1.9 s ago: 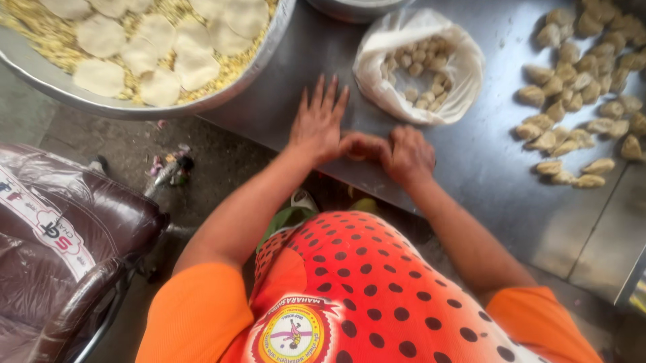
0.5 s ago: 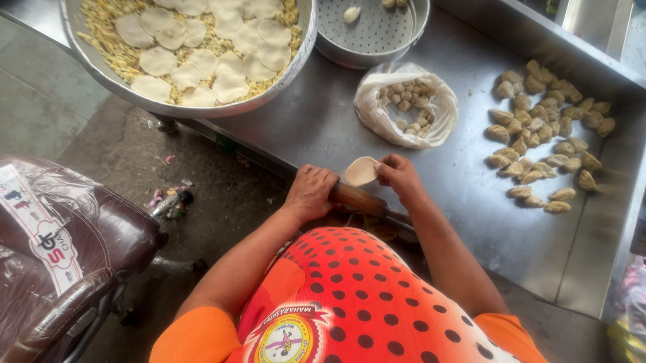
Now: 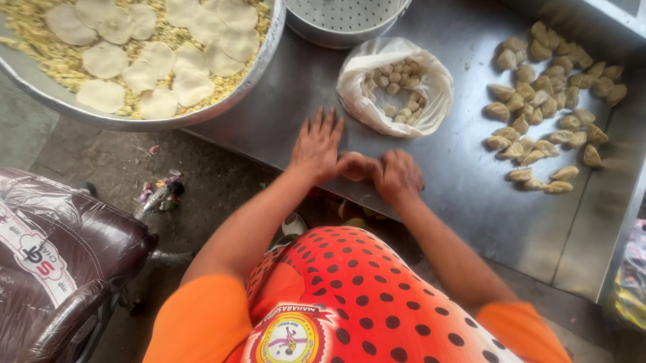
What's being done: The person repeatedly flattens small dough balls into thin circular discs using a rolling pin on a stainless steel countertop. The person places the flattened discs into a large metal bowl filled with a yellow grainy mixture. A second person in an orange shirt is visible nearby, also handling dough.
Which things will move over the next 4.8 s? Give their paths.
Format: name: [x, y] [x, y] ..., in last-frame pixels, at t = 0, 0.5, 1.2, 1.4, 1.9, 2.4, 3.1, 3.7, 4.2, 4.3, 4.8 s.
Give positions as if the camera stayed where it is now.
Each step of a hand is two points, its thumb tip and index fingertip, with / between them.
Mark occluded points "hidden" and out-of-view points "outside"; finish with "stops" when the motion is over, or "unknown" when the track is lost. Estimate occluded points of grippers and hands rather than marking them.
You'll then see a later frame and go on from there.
wooden rolling pin: [358, 166] [353, 185] [325, 156] [327, 156] [326, 161] [316, 162] [335, 185] [340, 191] [340, 185] [340, 185] [350, 152]
small piece of dough: [353, 174] [353, 174] [308, 136] [255, 60] hidden hidden hidden hidden hidden hidden hidden
left hand: [358, 157]/[341, 112] [337, 199]/[333, 164] [314, 142]/[296, 128] [315, 142]/[296, 129] [307, 150]/[292, 138] [299, 148]/[286, 136] [319, 190]/[313, 162] [327, 201]/[317, 171] [322, 193]/[314, 170] [321, 191]/[315, 174] [347, 148]/[323, 100]
right hand: [371, 160]/[383, 160] [364, 176]/[375, 175] [335, 112]/[332, 110] [288, 15]/[288, 13] [393, 34]/[392, 31] [387, 84]/[389, 74] [339, 155]/[343, 152] [308, 156]/[312, 119] [325, 134]/[325, 117] [350, 155]/[352, 150] [361, 149]/[374, 146]

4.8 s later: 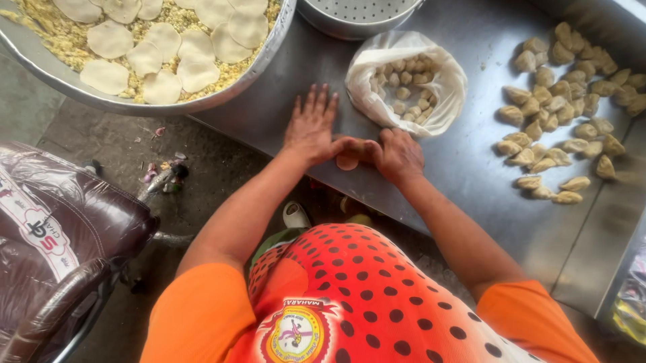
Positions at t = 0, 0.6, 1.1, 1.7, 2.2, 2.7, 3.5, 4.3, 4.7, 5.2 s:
wooden rolling pin: [356, 148] [353, 166] [345, 181] [355, 169] [353, 179] [353, 172] [334, 151] [338, 129] [337, 136] [340, 163]
small piece of dough: [347, 160] [349, 151] [344, 153] [349, 156] [349, 156] [349, 156] [327, 152] outside outside outside
left hand: [353, 144]/[332, 93] [351, 167]/[333, 116] [321, 187]/[321, 170] [338, 185]/[332, 157] [350, 178]/[333, 126] [345, 174]/[334, 131] [317, 162]/[303, 141] [326, 140]/[313, 130] [317, 147]/[308, 122] [321, 168]/[310, 149]
right hand: [367, 146]/[381, 143] [365, 166]/[379, 159] [349, 136]/[355, 130] [369, 174]/[379, 170] [363, 175]/[381, 171] [370, 163]/[379, 163] [337, 159]/[337, 156] [423, 15]/[424, 10] [404, 85]/[408, 80] [357, 132]/[355, 130]

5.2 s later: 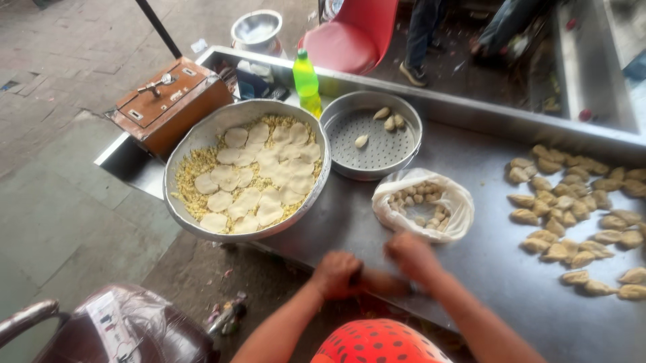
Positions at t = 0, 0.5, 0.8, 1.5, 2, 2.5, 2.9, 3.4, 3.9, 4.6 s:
wooden rolling pin: [382, 282] [394, 296] [392, 294] [392, 275] [391, 271] [392, 291] [394, 296] [397, 282] [396, 281] [391, 303]
left hand: [365, 288]/[354, 272] [376, 308]/[366, 284] [379, 308]/[368, 285] [386, 275]/[367, 235] [387, 261]/[370, 224] [377, 303]/[369, 281] [378, 310]/[367, 289] [394, 282]/[374, 243] [392, 275]/[373, 238] [375, 313]/[368, 292]
right hand: [392, 254]/[390, 252] [370, 260]/[369, 243] [354, 267]/[353, 232] [400, 279]/[412, 266] [401, 267]/[415, 263] [390, 262]/[398, 251] [390, 261]/[392, 257] [407, 280]/[420, 275] [405, 279]/[419, 275] [388, 264]/[391, 253]

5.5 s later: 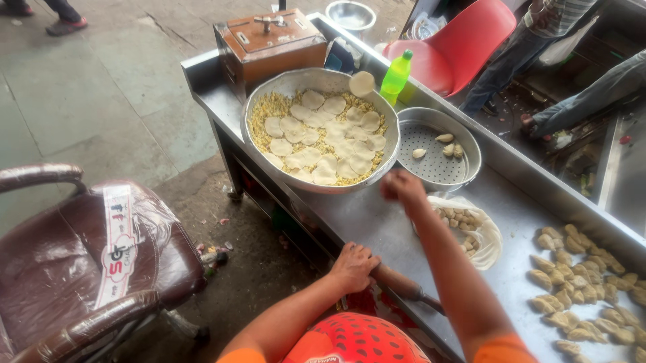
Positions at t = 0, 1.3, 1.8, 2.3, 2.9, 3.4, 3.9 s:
wooden rolling pin: [395, 281] [396, 290] [393, 305] [390, 303] [409, 282] [406, 281] [399, 310]
small piece of dough: hidden [416, 262] hidden hidden [398, 287] [397, 288] [398, 279]
left hand: [373, 283]/[378, 261] [381, 292]/[381, 266] [376, 306]/[378, 280] [370, 303]/[374, 282] [408, 277]/[401, 236] [408, 272]/[402, 232] [379, 314]/[377, 293]
right hand: [383, 171]/[380, 175] [415, 263]/[416, 256] [388, 269]/[395, 254] [373, 261]/[387, 233] [420, 282]/[430, 286] [418, 282]/[427, 284] [401, 269]/[407, 266]

